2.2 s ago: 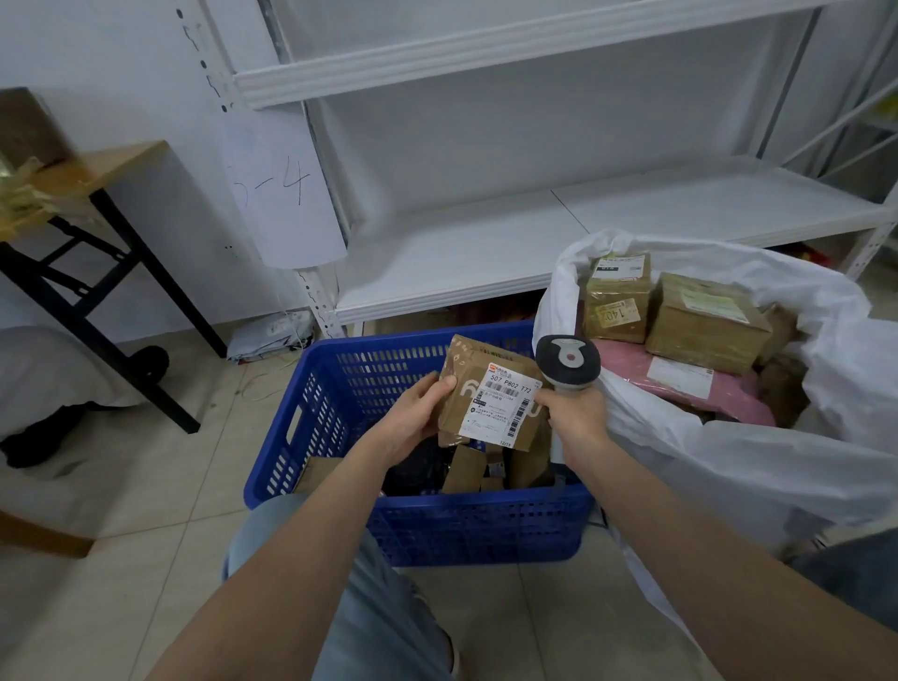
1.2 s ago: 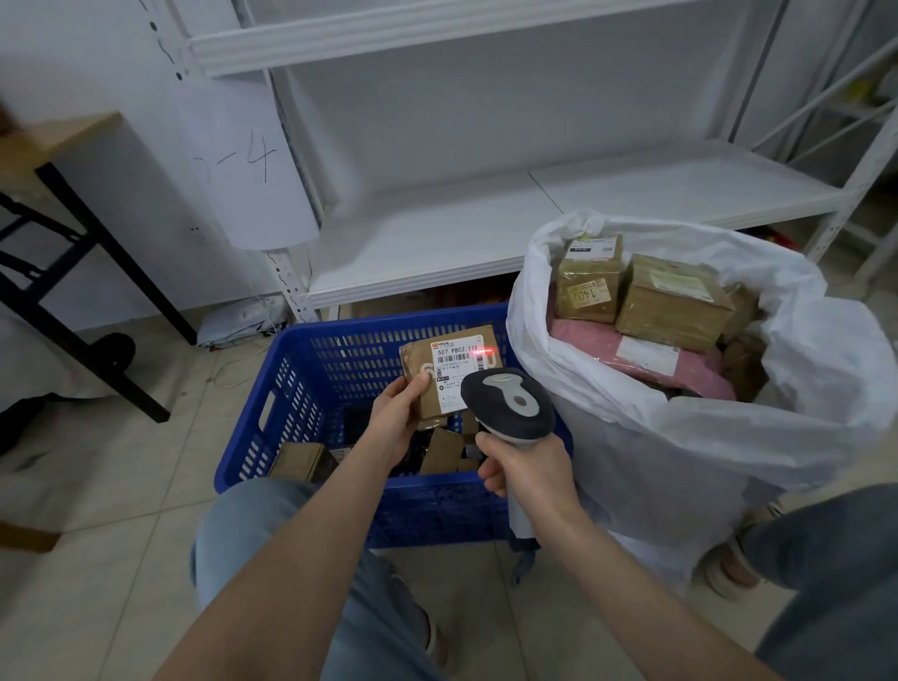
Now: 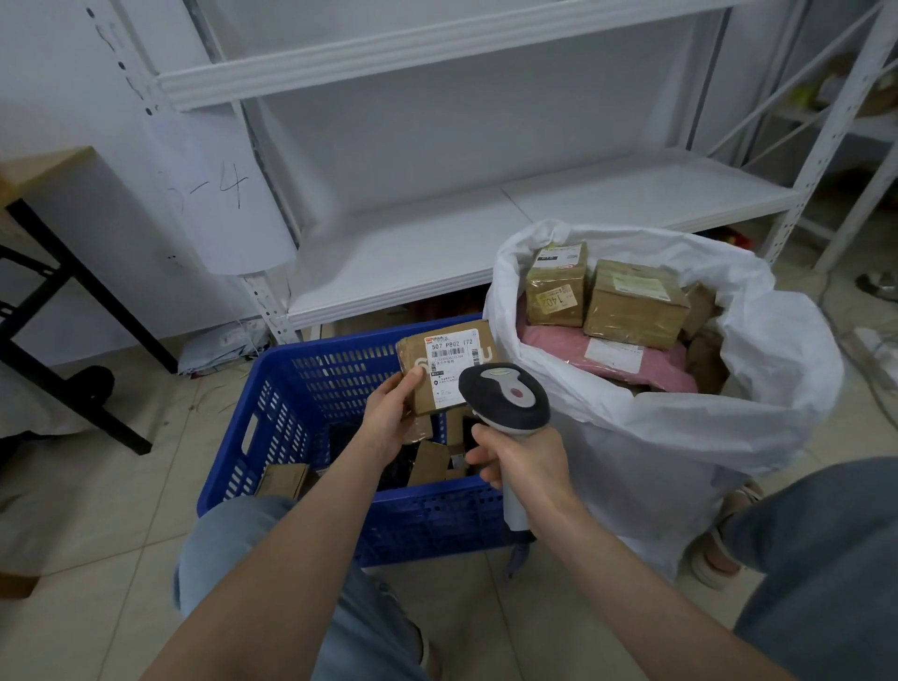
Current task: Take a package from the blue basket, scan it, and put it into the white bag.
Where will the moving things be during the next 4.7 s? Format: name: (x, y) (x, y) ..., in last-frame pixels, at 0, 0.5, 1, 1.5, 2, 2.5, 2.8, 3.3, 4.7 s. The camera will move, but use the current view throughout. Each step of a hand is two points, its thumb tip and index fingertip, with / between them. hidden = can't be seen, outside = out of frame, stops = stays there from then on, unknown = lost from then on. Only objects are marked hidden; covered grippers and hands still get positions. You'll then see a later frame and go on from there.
handheld barcode scanner: (505, 403) (731, 293) (829, 360) outside (880, 346) (695, 319) (503, 371) (470, 385) (462, 400)
patterned cardboard box with white label: (446, 365) (649, 281) (753, 319) (767, 328) (763, 383) (744, 377) stops
flat brown mailer box with small barcode label: hidden hidden hidden hidden hidden hidden hidden (443, 396) (401, 353)
left hand: (423, 373)/(419, 374) (663, 262)/(613, 267) (774, 282)/(695, 291) (785, 298)/(714, 285) (720, 361)/(732, 351) (575, 322)/(587, 316) (427, 377)/(435, 364) (443, 431)/(428, 427) (381, 388)/(375, 378)
right hand: (474, 431)/(475, 434) (679, 297)/(686, 304) (786, 382)/(796, 377) (875, 382)/(886, 382) (836, 372)/(845, 362) (659, 343)/(666, 340) (486, 397)/(488, 397) (454, 393)/(456, 396) (442, 429)/(443, 437)

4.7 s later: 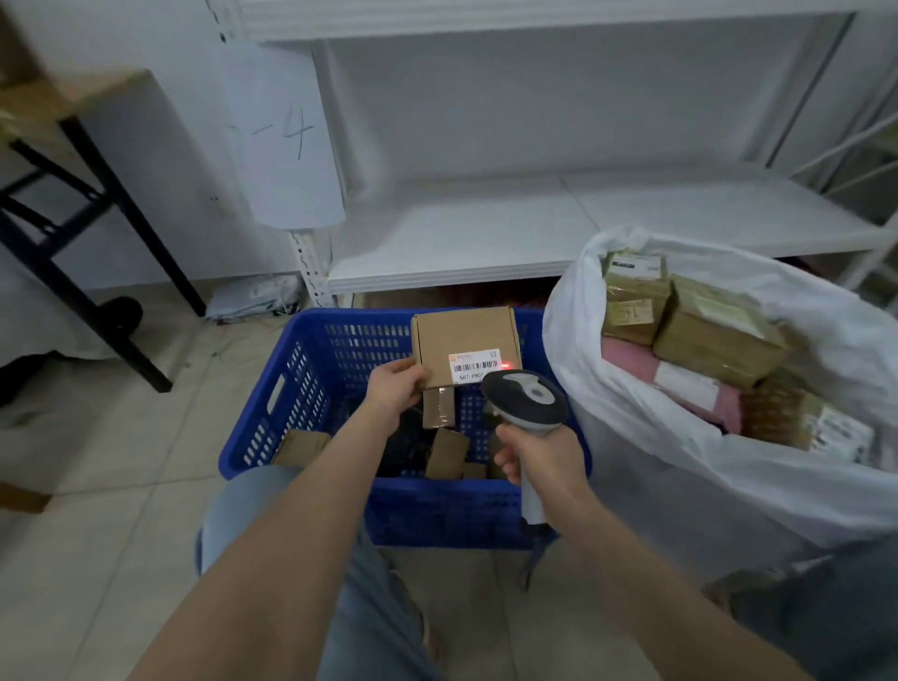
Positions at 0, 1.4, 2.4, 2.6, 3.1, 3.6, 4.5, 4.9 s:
handheld barcode scanner: (525, 407) (637, 400) (765, 376) outside outside (751, 326) (489, 387) (487, 414)
flat brown mailer box with small barcode label: (466, 345) (563, 316) (652, 297) (743, 281) (806, 327) (807, 351) stops
left hand: (429, 376)/(421, 363) (507, 346)/(499, 327) (596, 319)/(591, 304) (701, 286)/(693, 277) (820, 309)/(791, 306) (617, 307)/(620, 300) (444, 451)/(423, 440) (450, 465)/(436, 468)
right hand: (498, 434)/(499, 444) (602, 436)/(603, 445) (710, 395)/(713, 400) (827, 338)/(834, 352) (895, 345)/outside (701, 331)/(699, 347) (473, 393)/(473, 399) (471, 421)/(473, 426)

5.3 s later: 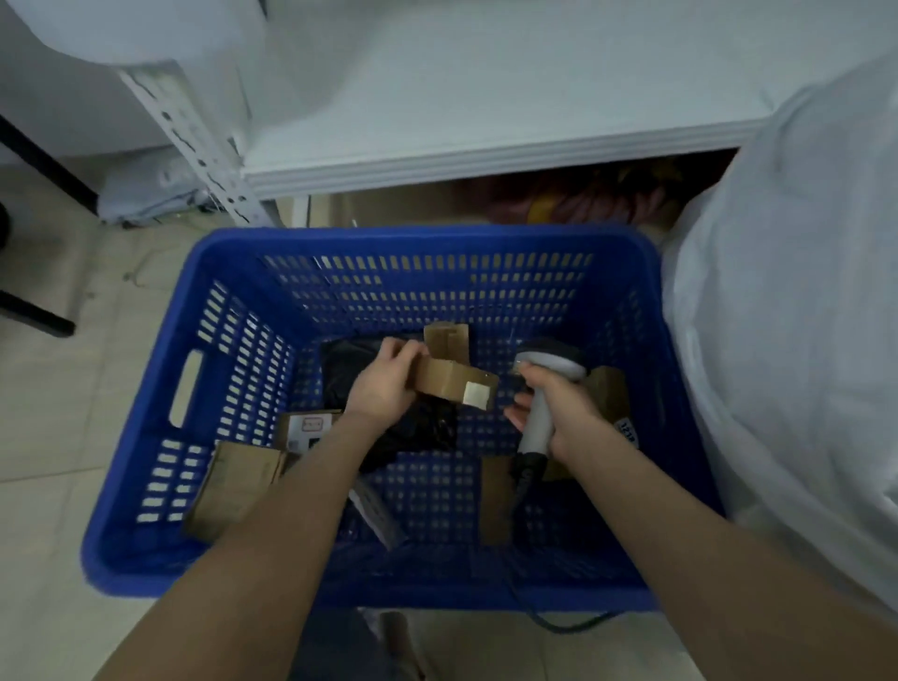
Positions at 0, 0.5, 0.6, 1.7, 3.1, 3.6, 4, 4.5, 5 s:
handheld barcode scanner: (547, 372) (650, 426) (724, 460) outside hidden (634, 434) (513, 353) (513, 365) (538, 358)
small cardboard box with white and yellow label: (455, 382) (519, 398) (547, 404) (608, 429) hidden outside stops
small taped box with red-marked label: (446, 341) (446, 341) (446, 341) (446, 341) (446, 341) (446, 341) (446, 341) (449, 359) (475, 340)
left hand: (414, 391)/(422, 354) (439, 397)/(471, 325) (457, 405)/(455, 344) (599, 524)/(575, 450) outside (445, 414)/(431, 381) (440, 389)/(422, 378) (448, 365)/(428, 353) (434, 335)/(452, 303)
right hand: (514, 366)/(515, 381) (575, 446)/(579, 438) (613, 482)/(634, 474) outside unknown

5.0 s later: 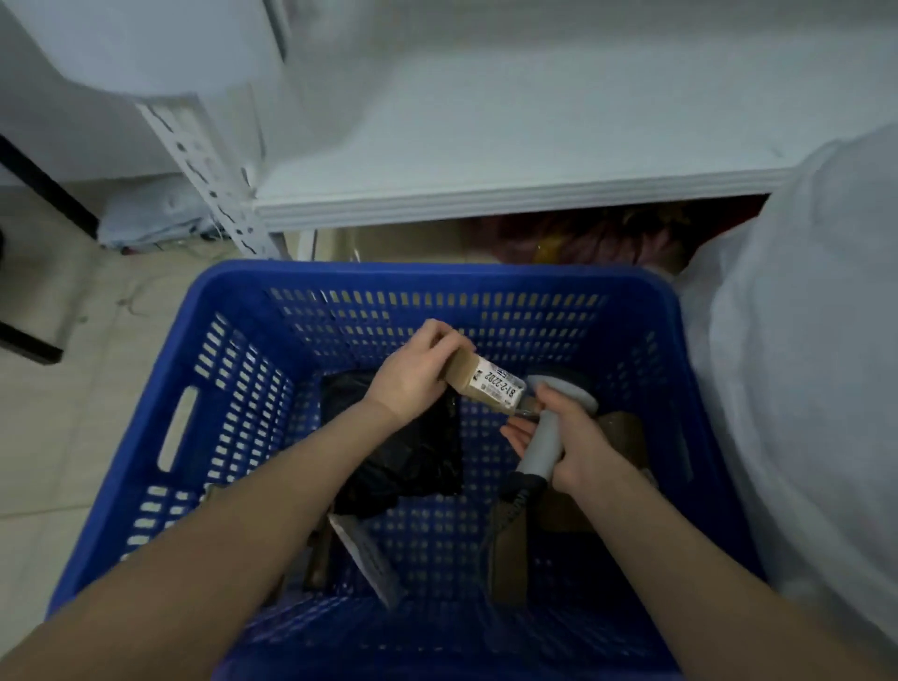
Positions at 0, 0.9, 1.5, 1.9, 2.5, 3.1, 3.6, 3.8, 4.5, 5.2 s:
handheld barcode scanner: (556, 403) outside hidden hidden hidden hidden hidden outside hidden outside
small taped box with red-marked label: (488, 382) (586, 499) (690, 580) (740, 578) outside outside outside outside outside outside
left hand: (446, 376)/(465, 343) (569, 627)/(548, 550) outside/(656, 641) outside/(715, 653) outside unknown
right hand: (533, 388)/(519, 403) outside unknown

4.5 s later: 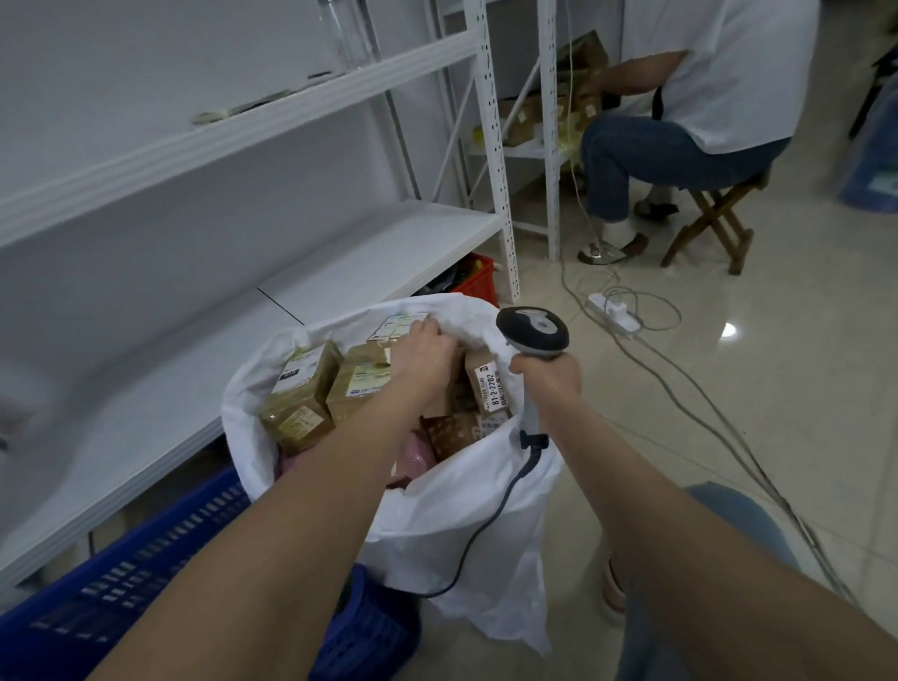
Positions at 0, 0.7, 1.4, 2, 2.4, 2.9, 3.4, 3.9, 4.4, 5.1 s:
handheld barcode scanner: (532, 340) (231, 515) (229, 589) (262, 568) (278, 551) (254, 574) (224, 559) (200, 533) (208, 501) (145, 664)
large flat cardboard box with yellow tape: (322, 581) (322, 581) (322, 581) (322, 581) (305, 575) (258, 611) (176, 596) (135, 588) (200, 613) (191, 596)
blue plastic basket: (189, 597) (189, 597) (192, 649) outside stops
left hand: (443, 359)/(450, 339) (161, 573)/(175, 539) outside (203, 680)/(216, 659) (286, 604)/(292, 575) (245, 626)/(217, 628) (53, 644)/(66, 643) outside (99, 676)/(119, 641) (100, 679)/(101, 659)
right hand: (515, 364)/(526, 355) (224, 558)/(225, 560) (224, 621)/(221, 626) (254, 597)/(258, 596) (267, 575)/(269, 581) (247, 602)/(247, 602) (201, 600)/(213, 583) (163, 579)/(175, 570) (185, 563)/(196, 544) outside

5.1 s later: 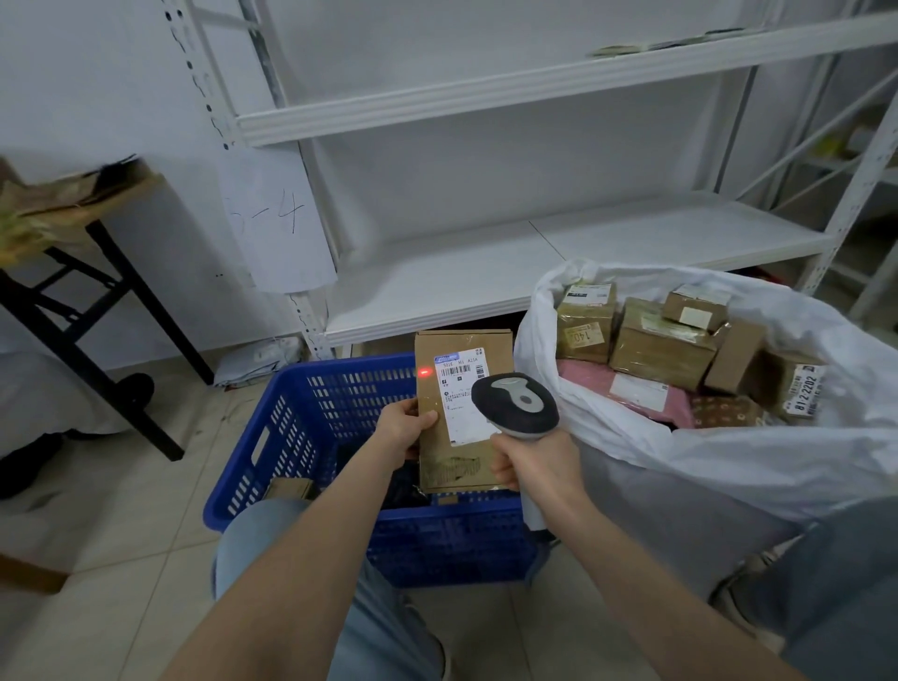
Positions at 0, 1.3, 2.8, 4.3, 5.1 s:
handheld barcode scanner: (515, 411) (543, 404) (702, 305) (487, 442) (483, 395)
large flat cardboard box with yellow tape: (464, 409) (490, 391) (637, 302) hidden (634, 309)
small narrow box with white and blue label: (448, 500) hidden hidden (454, 523) (435, 399)
left hand: (435, 415)/(429, 406) (459, 397)/(449, 386) (623, 299)/(627, 296) (458, 498)/(454, 503) (421, 397)/(424, 399)
right hand: (496, 444)/(494, 451) (515, 434)/(515, 442) (665, 311)/(684, 319) (477, 448)/(476, 452) (458, 410)/(463, 409)

